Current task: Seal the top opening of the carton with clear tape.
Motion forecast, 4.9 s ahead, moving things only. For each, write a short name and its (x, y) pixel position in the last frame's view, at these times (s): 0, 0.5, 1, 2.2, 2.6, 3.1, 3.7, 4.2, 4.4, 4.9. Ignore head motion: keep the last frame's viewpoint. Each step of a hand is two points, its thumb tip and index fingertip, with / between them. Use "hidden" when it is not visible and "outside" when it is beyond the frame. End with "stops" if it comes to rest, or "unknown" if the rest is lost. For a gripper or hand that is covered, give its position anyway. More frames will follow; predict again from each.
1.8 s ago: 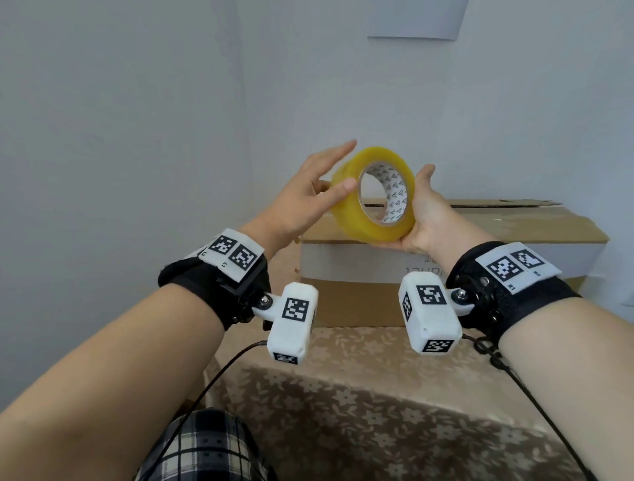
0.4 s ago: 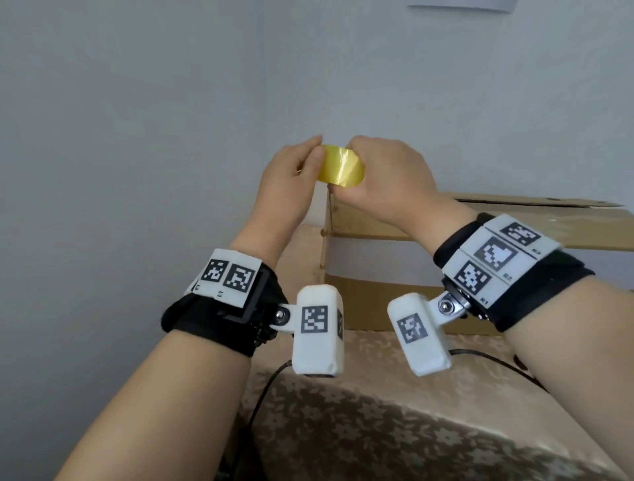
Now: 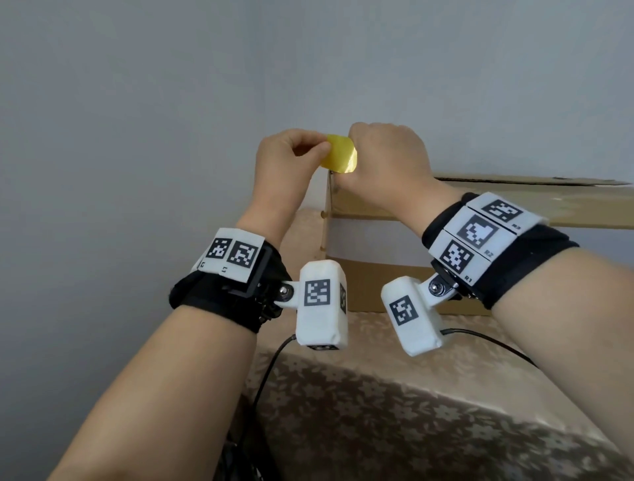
yellowish roll of clear tape: (341, 154) (347, 164) (353, 168) (316, 216) (312, 218) (313, 224) (309, 221) (304, 197) (323, 162) (346, 150)
left hand: (324, 146)/(328, 140) (331, 160)/(331, 154) (335, 161)/(339, 159) (296, 158)/(306, 190) (291, 158)/(305, 193) (295, 166)/(307, 200) (288, 158)/(300, 193) (257, 144)/(284, 155) (284, 126)/(299, 119) (316, 132)/(316, 139)
right hand: (342, 163)/(359, 155) (343, 174)/(358, 164) (348, 178)/(365, 168) (341, 151)/(321, 171) (346, 142)/(335, 175) (353, 153)/(341, 180) (350, 143)/(341, 172) (315, 168)/(301, 193) (313, 151)/(319, 158) (333, 156)/(357, 164)

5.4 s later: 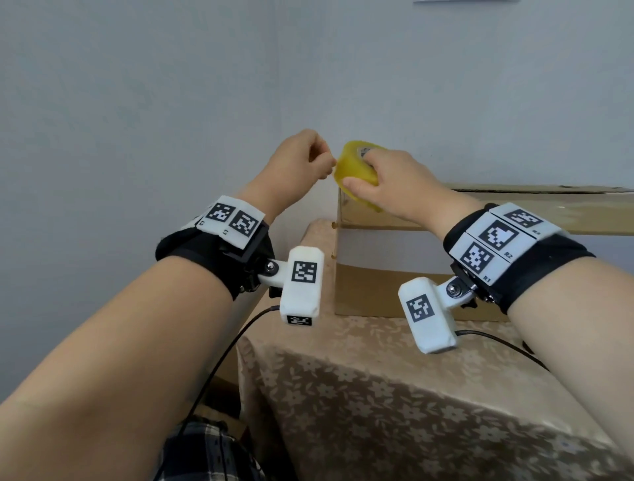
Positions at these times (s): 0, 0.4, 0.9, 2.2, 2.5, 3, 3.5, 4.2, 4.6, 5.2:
yellowish roll of clear tape: (359, 173) (366, 175) (381, 167) (390, 173) (392, 161) (399, 178) (403, 178) (437, 172) (407, 181) (383, 190)
left hand: (329, 155)/(329, 160) (341, 162)/(342, 165) (348, 150)/(348, 149) (342, 180)/(343, 187) (327, 170)/(334, 176) (342, 161)/(344, 168) (330, 155)/(331, 162) (369, 209)/(365, 191) (365, 209)/(363, 199) (339, 190)/(340, 202)
right hand: (345, 176)/(365, 174) (350, 178)/(372, 180) (357, 159)/(395, 164) (380, 133)/(399, 154) (364, 133)/(386, 143) (354, 161)/(360, 166) (362, 160)/(364, 164) (397, 154)/(394, 161) (372, 166)/(371, 172) (347, 172)/(355, 171)

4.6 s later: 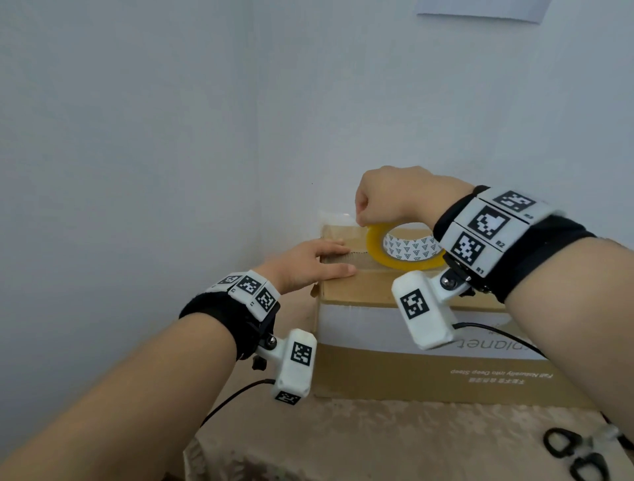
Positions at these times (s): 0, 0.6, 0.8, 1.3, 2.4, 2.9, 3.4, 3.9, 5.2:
yellowish roll of clear tape: (409, 236) (378, 245) (390, 230) (373, 230) (367, 235) (365, 225) (436, 234) (427, 231) (397, 225)
left hand: (355, 267)/(352, 248) (323, 240)/(323, 255) (320, 243)/(318, 252) (305, 258)/(306, 260) (326, 260)/(327, 278) (357, 271)/(351, 246) (347, 267)/(335, 234) (354, 267)/(327, 259) (295, 254)/(287, 267)
right hand: (365, 214)/(364, 220) (334, 220)/(344, 218) (343, 198)/(363, 202) (333, 202)/(365, 208) (322, 200)/(353, 210) (338, 185)/(373, 200) (389, 214)/(414, 206) (410, 231)/(427, 197) (420, 223)/(428, 236)

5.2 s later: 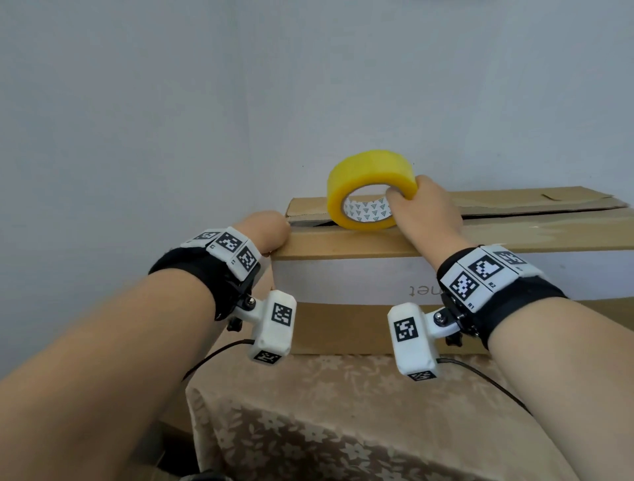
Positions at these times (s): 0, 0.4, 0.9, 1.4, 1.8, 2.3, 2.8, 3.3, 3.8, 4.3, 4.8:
yellowish roll of clear tape: (371, 190) (365, 194) (358, 195) (367, 192) (411, 197) (410, 201) (414, 198) (407, 196) stops
left hand: (281, 224)/(276, 238) (294, 219)/(283, 209) (313, 240)/(298, 212) (314, 235)/(293, 212) (320, 235)/(296, 212) (319, 234)/(301, 219) (337, 239)/(308, 222) (329, 226)/(318, 227) (337, 229)/(331, 232) (363, 236)/(331, 226) (329, 204)/(323, 207)
right hand: (391, 187)/(400, 199) (385, 197)/(394, 172) (376, 191)/(378, 154) (342, 150)/(373, 160) (378, 158)/(401, 167) (383, 165)/(405, 166) (402, 170)/(425, 167) (388, 160)/(415, 172) (409, 144)/(415, 157) (427, 157)/(441, 170) (422, 158)/(442, 170)

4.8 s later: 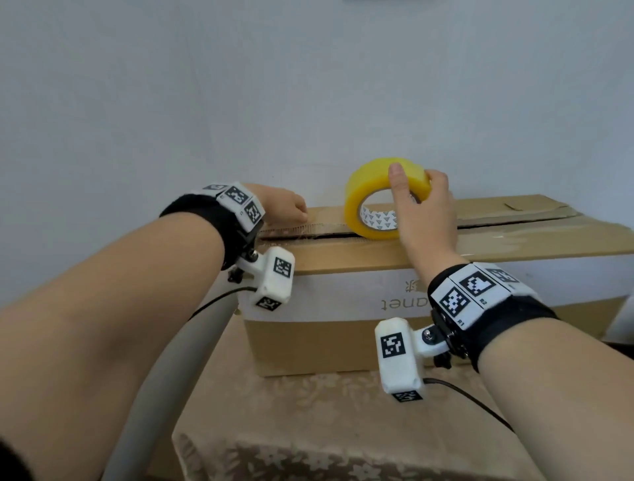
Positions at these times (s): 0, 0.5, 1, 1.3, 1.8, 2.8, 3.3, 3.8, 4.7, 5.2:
yellowish roll of clear tape: (386, 198) (382, 199) (384, 201) (391, 197) (395, 190) (395, 203) (396, 203) (389, 201) (472, 195) (466, 196)
left hand: (305, 216)/(299, 219) (321, 213)/(311, 227) (312, 243)/(312, 219) (321, 213)/(311, 215) (327, 220)/(310, 212) (334, 242)/(307, 220) (372, 251)/(338, 233) (379, 257)/(349, 245) (378, 248)/(350, 231) (409, 245)/(387, 235)
right hand: (396, 162)/(415, 171) (390, 170)/(418, 178) (392, 167)/(413, 180) (414, 160)/(421, 179) (382, 146)/(410, 149) (367, 179)/(403, 158) (381, 166)/(413, 152) (415, 204)/(418, 189) (494, 202)/(504, 188) (488, 200)/(499, 195)

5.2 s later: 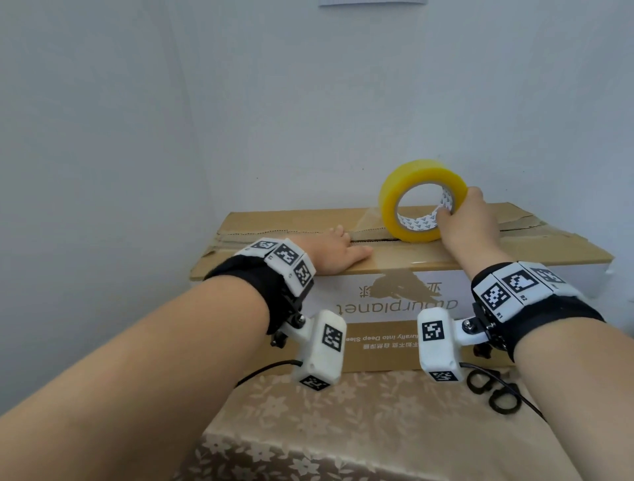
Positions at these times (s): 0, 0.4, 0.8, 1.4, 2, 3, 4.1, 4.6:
yellowish roll of clear tape: (423, 200) (424, 200) (425, 198) (409, 199) (409, 199) (387, 201) (378, 204) (371, 202)
left hand: (361, 246)/(346, 237) (294, 232)/(280, 251) (336, 244)/(306, 237) (391, 246)/(364, 231) (321, 240)/(301, 228) (299, 245)/(280, 222) (329, 244)/(325, 236) (331, 244)/(330, 232)
right hand: (446, 205)/(458, 201) (448, 206)/(465, 200) (446, 205)/(461, 202) (495, 222)/(539, 231) (406, 227)/(423, 201) (352, 181)/(388, 160) (350, 174)/(378, 163) (369, 146)/(399, 169)

